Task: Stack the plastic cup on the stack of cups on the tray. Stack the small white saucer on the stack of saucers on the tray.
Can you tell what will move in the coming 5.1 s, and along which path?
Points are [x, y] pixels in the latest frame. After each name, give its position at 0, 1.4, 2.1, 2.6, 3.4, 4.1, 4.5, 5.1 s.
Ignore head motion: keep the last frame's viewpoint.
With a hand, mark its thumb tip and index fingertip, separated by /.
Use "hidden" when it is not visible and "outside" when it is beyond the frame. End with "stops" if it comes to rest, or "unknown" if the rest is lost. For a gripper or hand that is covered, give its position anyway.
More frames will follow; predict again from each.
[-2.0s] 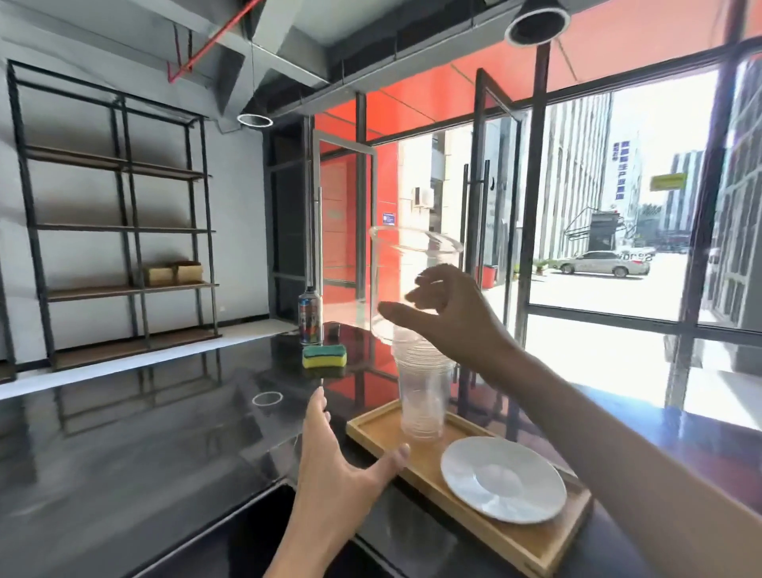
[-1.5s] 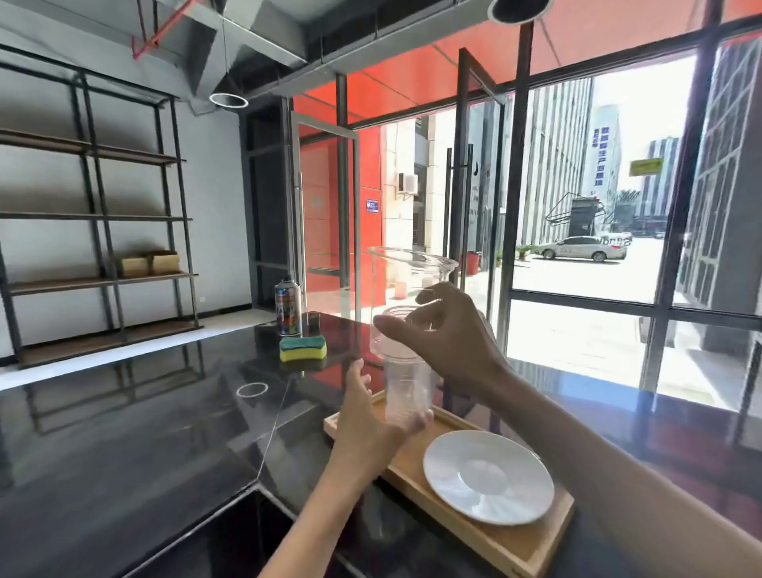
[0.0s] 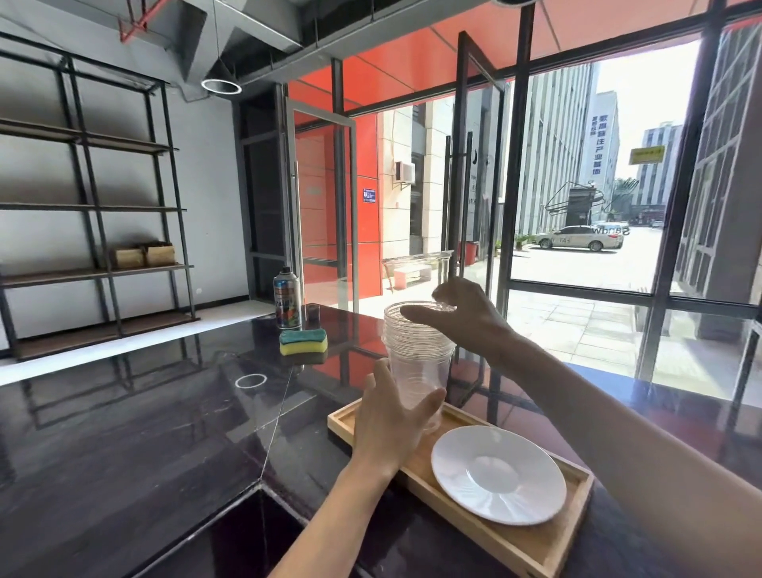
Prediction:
clear plastic cup: [419, 304] [419, 338] stops
small white saucer: outside outside outside outside [148, 556] [580, 494] [568, 501] [522, 481]
left hand: [449, 388]/[396, 363] [304, 502]/[256, 426] unknown
right hand: [402, 307]/[431, 296] [257, 349]/[279, 324] outside outside outside [646, 500]/[620, 486] [627, 507]/[605, 498] [573, 487]/[558, 480]

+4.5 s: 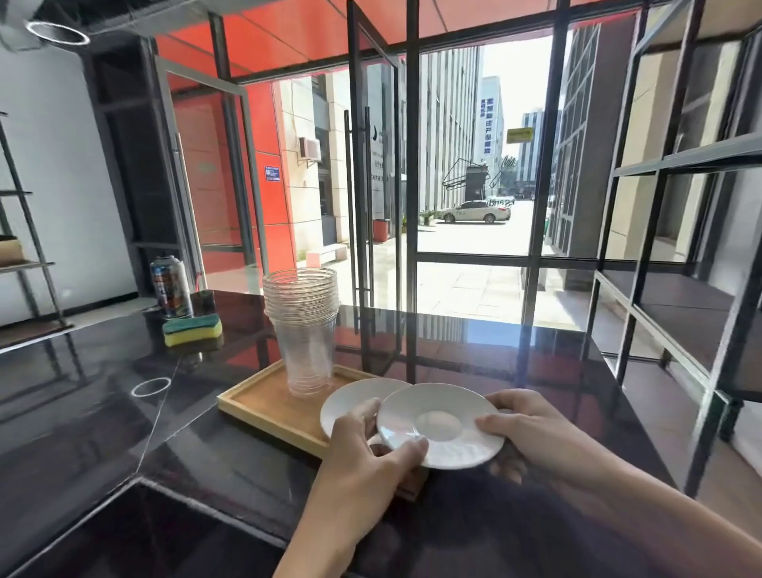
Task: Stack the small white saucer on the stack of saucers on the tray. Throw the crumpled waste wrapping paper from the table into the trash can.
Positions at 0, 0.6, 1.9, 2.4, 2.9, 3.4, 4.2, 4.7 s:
small white saucer: [439, 425] [403, 420] [368, 416] [375, 410] [369, 411] hidden hidden hidden
left hand: [423, 443]/[411, 410] [387, 439]/[375, 417] [336, 410]/[322, 408] [331, 397]/[327, 406] [323, 390]/[323, 405] unknown
right hand: [476, 417]/[461, 415] [437, 411]/[428, 409] [406, 397]/[411, 413] [413, 389]/[418, 411] [407, 375]/[424, 411] outside unknown

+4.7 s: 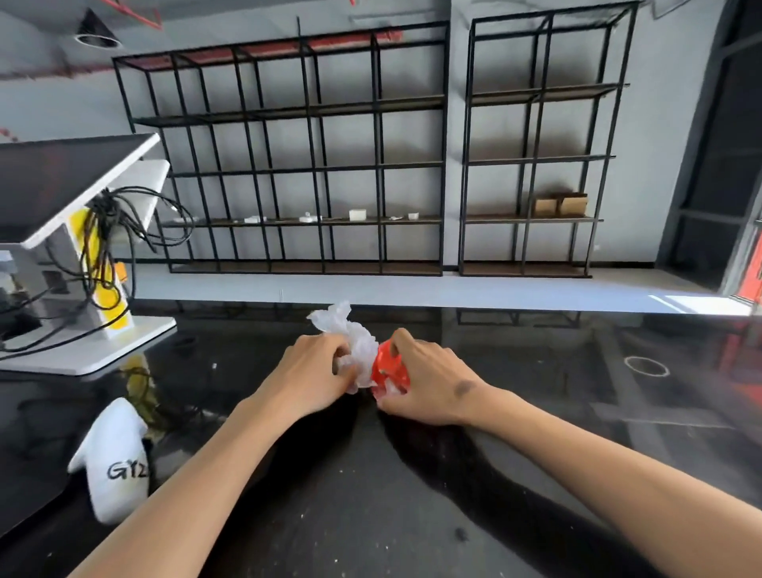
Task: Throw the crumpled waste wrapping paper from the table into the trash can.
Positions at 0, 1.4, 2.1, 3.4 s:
crumpled red wrapping paper: [389, 367] outside outside outside
crumpled white paper: [348, 341] hidden outside outside
left hand: [349, 367]/[346, 372] outside outside outside
right hand: [379, 390]/[398, 365] outside outside outside

